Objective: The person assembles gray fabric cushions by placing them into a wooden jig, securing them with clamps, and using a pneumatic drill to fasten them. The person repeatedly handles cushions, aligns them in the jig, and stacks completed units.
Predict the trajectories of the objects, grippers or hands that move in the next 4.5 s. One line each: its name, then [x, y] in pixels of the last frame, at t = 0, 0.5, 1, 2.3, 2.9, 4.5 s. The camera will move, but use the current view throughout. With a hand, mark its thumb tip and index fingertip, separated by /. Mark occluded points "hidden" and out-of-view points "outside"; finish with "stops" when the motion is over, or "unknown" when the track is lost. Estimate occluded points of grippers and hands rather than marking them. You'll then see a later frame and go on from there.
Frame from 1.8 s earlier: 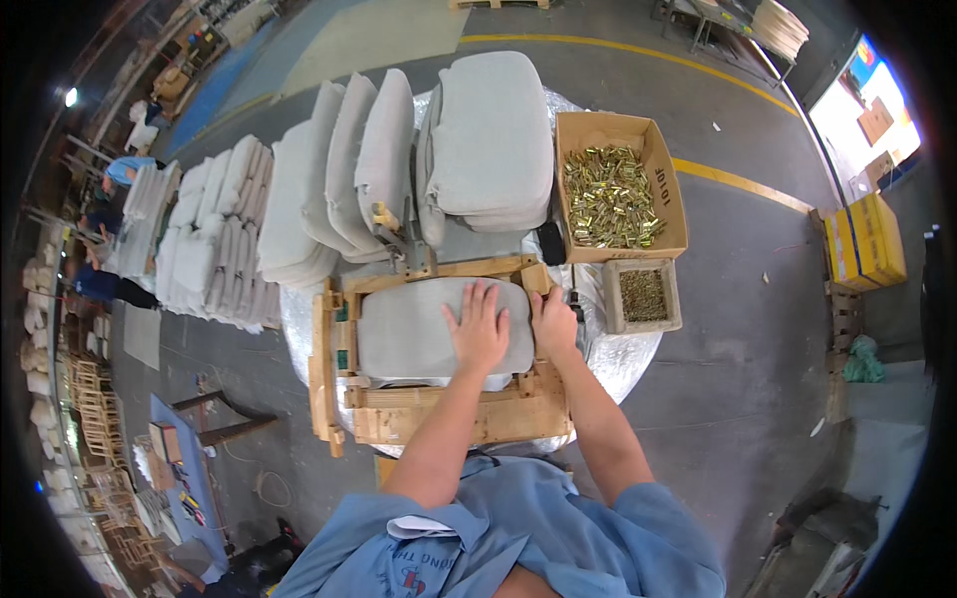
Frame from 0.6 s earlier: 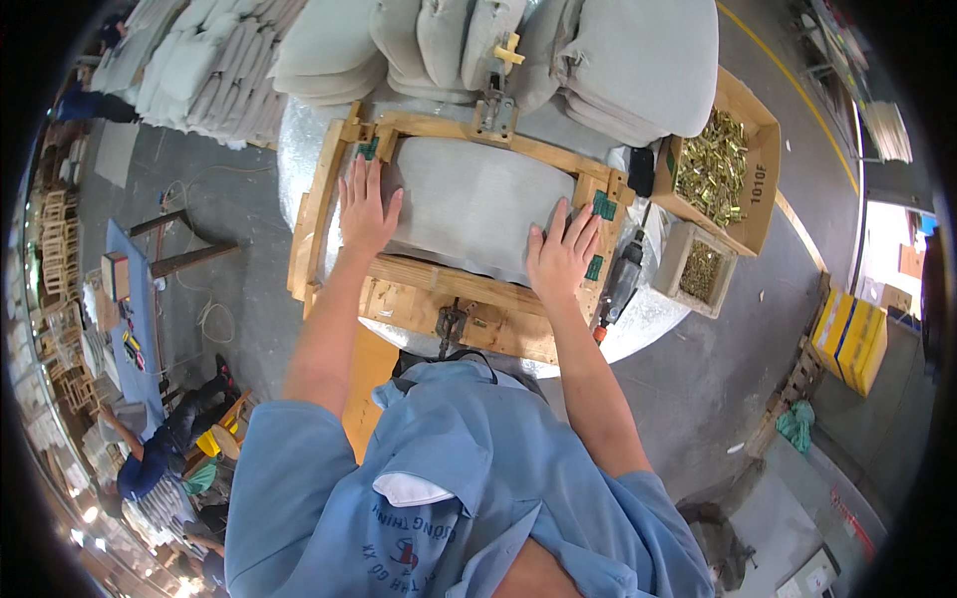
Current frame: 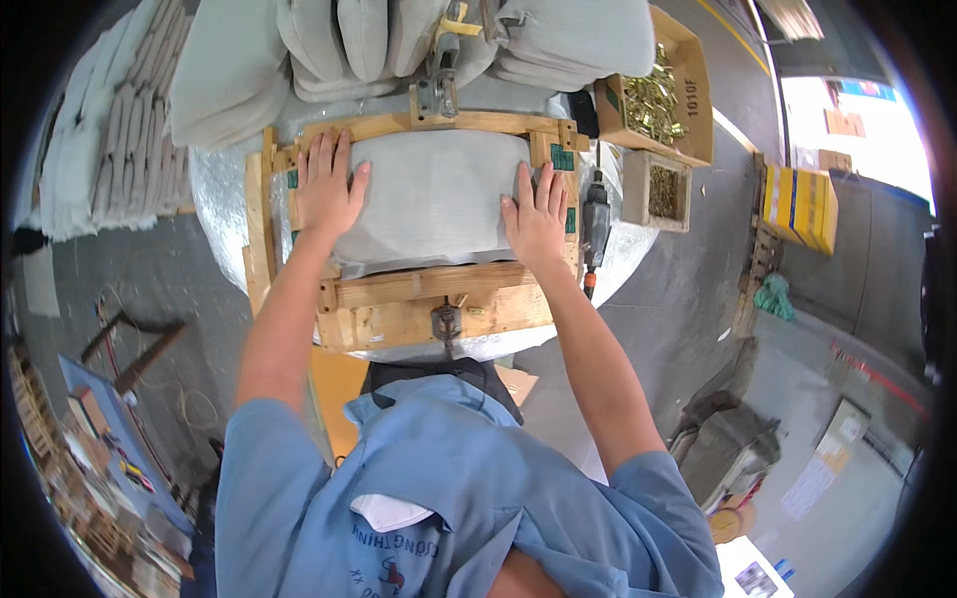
gray fabric cushion: [431, 199] [428, 211] [430, 207] [417, 185] [413, 187] [391, 222]
wooden bar with guide holes: [259, 232] [259, 232] [259, 232] [259, 232] [259, 232] [289, 202]
large yellow-handled toggle clamp: [441, 72] [441, 72] [441, 72] [441, 72] [441, 72] [426, 86]
left hand: [365, 167]/[343, 132] [372, 162]/[350, 130] [370, 161]/[349, 131] [370, 171]/[346, 134] [375, 169]/[351, 135] [266, 303]/[238, 288]
right hand: [505, 200]/[527, 167] [457, 352]/[457, 352] [440, 296]/[456, 290] [524, 120]/[539, 106] [512, 111]/[518, 103] outside

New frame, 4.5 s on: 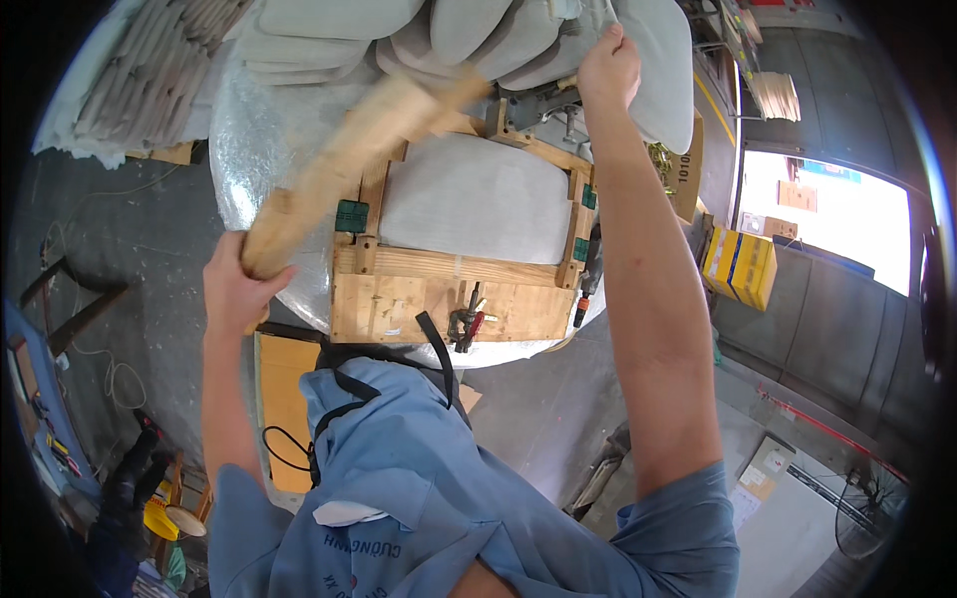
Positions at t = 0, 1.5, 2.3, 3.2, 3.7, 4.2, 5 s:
wooden bar with guide holes: [347, 161] [510, 161] [482, 161] [486, 161] [493, 157] stops
large yellow-handled toggle clamp: [541, 102] [559, 99] [551, 119] stops
left hand: [286, 269]/[253, 246] [492, 165]/[503, 142] [503, 161]/[503, 152] [497, 160]/[501, 153] [493, 157]/[504, 147] [495, 162]/[504, 147] [496, 153]/[500, 146]
right hand: [613, 26]/[607, 40] [625, 14]/[612, 33] [580, 25]/[579, 19] [606, 13]/[576, 5] [578, 6]/[562, 9] [564, 8]/[548, 13] [561, 11]/[547, 15]

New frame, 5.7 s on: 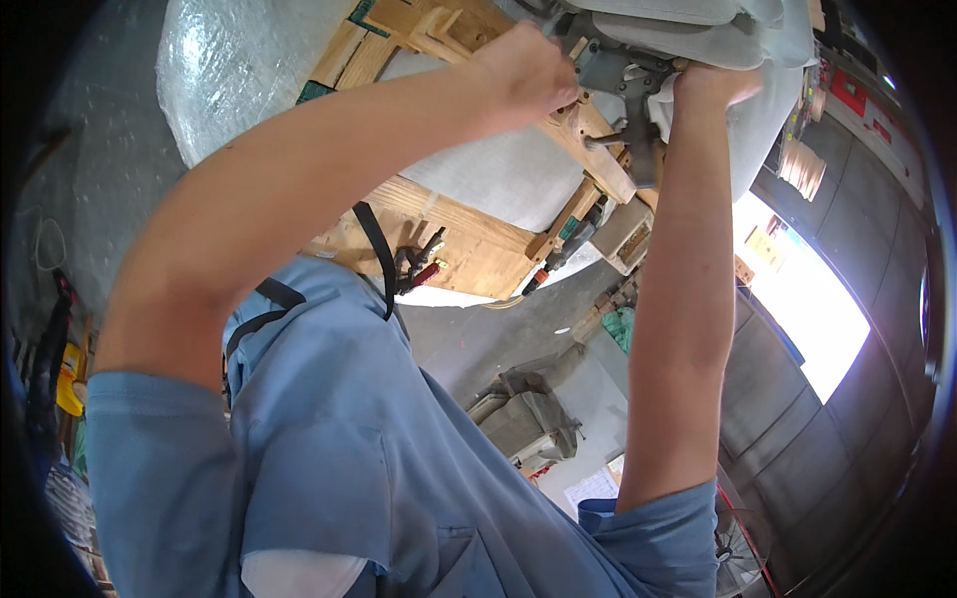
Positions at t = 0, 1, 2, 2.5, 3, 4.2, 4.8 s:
wooden bar with guide holes: [531, 102] [546, 113] [533, 81] [514, 95] [525, 103] [535, 91] [535, 91]
large yellow-handled toggle clamp: [631, 87] [629, 91] [639, 112] stops
left hand: [535, 95]/[543, 93] [536, 88]/[525, 84] [470, 52]/outside outside/[314, 11] [351, 1]/[322, 19] [248, 62]/[254, 47] [81, 186]/[84, 194]
right hand: [732, 21]/[727, 17] [708, 4]/outside [643, 132]/[647, 111] [575, 181]/[613, 176] [579, 184]/[614, 178] [296, 216]/[303, 194] [273, 32]/[280, 33]

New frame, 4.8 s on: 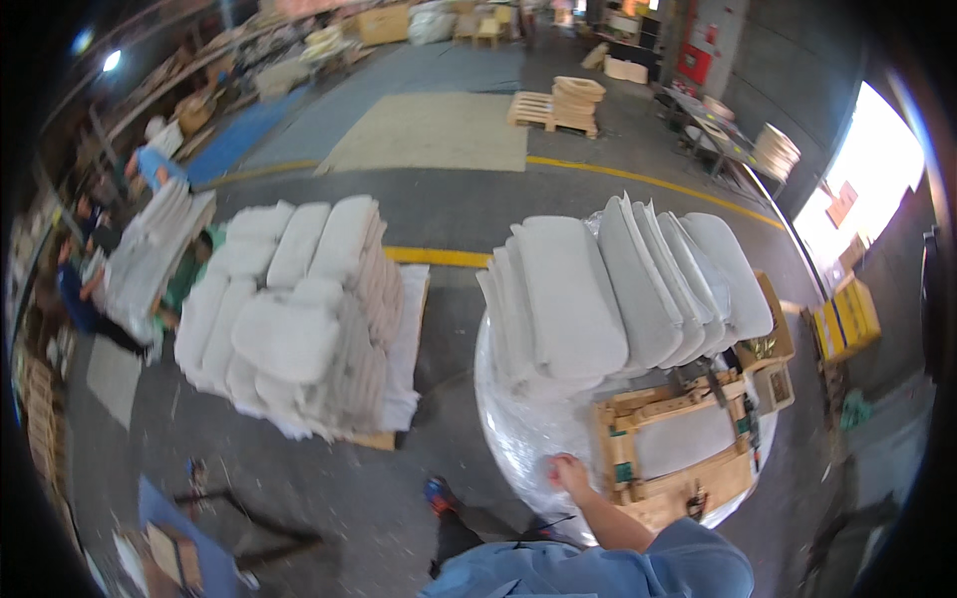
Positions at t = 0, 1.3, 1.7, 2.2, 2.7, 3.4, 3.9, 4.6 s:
pair of gray fabric cushions: [649, 281] [649, 281] [649, 281] [647, 274] [618, 225] [566, 265] [565, 271] [570, 276]
left hand: [417, 574]/[416, 580] [520, 231]/[521, 238] [531, 238]/[529, 236] [614, 200]/[625, 220] [561, 149]/[571, 159] [543, 194]/[546, 211] [536, 193]/[539, 209] [557, 211]/[562, 205]
right hand: [552, 459]/[551, 458] [604, 409]/[600, 409] [592, 395]/[592, 415] [698, 368]/[693, 367] [646, 386]/[644, 363] [619, 364]/[606, 365] [589, 365]/[580, 368] [647, 357]/[661, 379]

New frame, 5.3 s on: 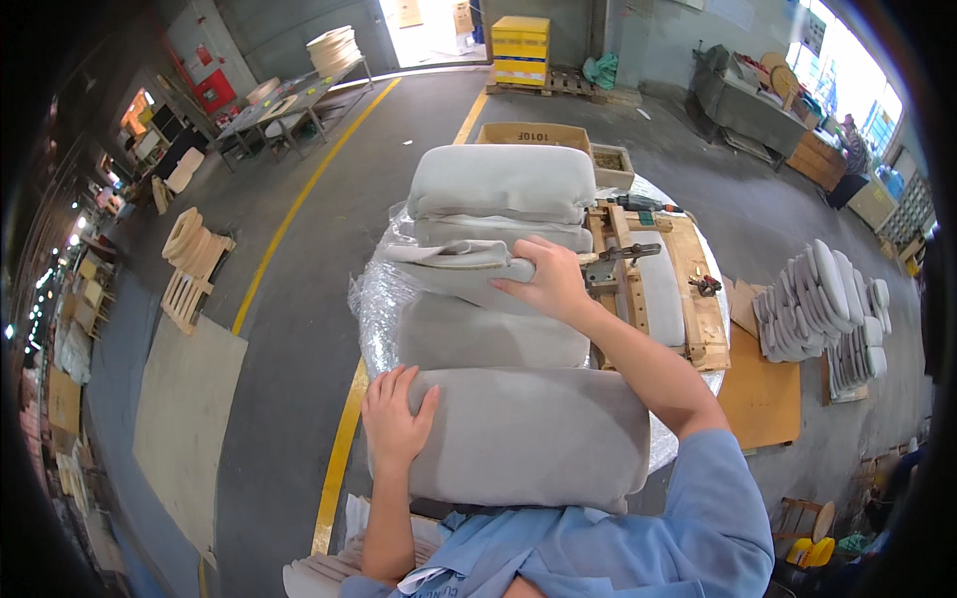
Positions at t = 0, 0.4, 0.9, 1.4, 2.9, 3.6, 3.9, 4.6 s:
pair of gray fabric cushions: [516, 437] [509, 456] hidden hidden hidden hidden hidden hidden
gray fabric cushion: [471, 269] [439, 342] [514, 457] [519, 451] [517, 437] [507, 429] [482, 424] [487, 437]
gray fabric cushion: [501, 235] [501, 235] [501, 235] [501, 235] [501, 235] [501, 235] [492, 246] [468, 239]
left hand: [433, 392]/[412, 372] [302, 409]/[330, 368] [323, 392]/[361, 374] [355, 408]/[378, 393] [356, 423]/[380, 409] [473, 409]/[457, 352] [504, 398]/[499, 364] [505, 392]/[499, 364]
right hand: [499, 286]/[519, 265] [598, 378]/[632, 338] [692, 436]/[690, 384] [660, 423]/[661, 402] [656, 411]/[635, 402] [553, 271]/[558, 248] [503, 232]/[509, 221] [513, 200]/[516, 201]

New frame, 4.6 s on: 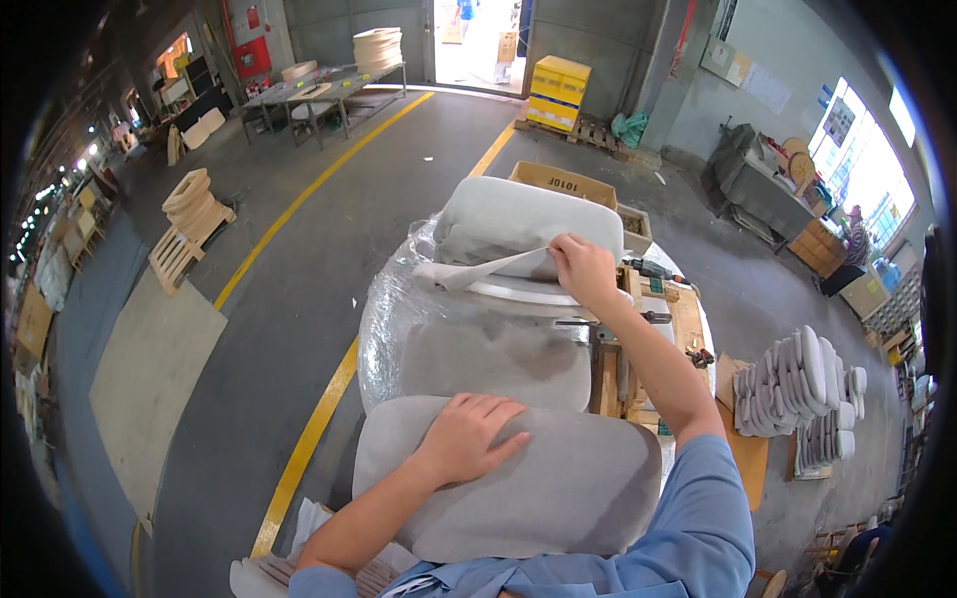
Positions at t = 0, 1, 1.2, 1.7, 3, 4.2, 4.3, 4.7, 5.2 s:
gray fabric cushion: [508, 281] [555, 500] [546, 491] [527, 494] [520, 481] [511, 475] [513, 474] [529, 481] [519, 473]
left hand: [523, 439]/[520, 411] [372, 417]/[405, 397] [369, 445]/[383, 413] [324, 422]/[358, 394] [343, 408]/[374, 394] [337, 415]/[368, 406] [334, 415]/[364, 405] [332, 427]/[362, 413] [419, 374]/[437, 380]
right hand: [555, 252]/[557, 252] [713, 469]/[705, 421] [713, 471]/[695, 420] [687, 495]/[663, 457] [693, 471]/[668, 440] [670, 449]/[648, 433] [665, 450]/[645, 435] [681, 481]/[677, 435] [647, 502]/[644, 497]

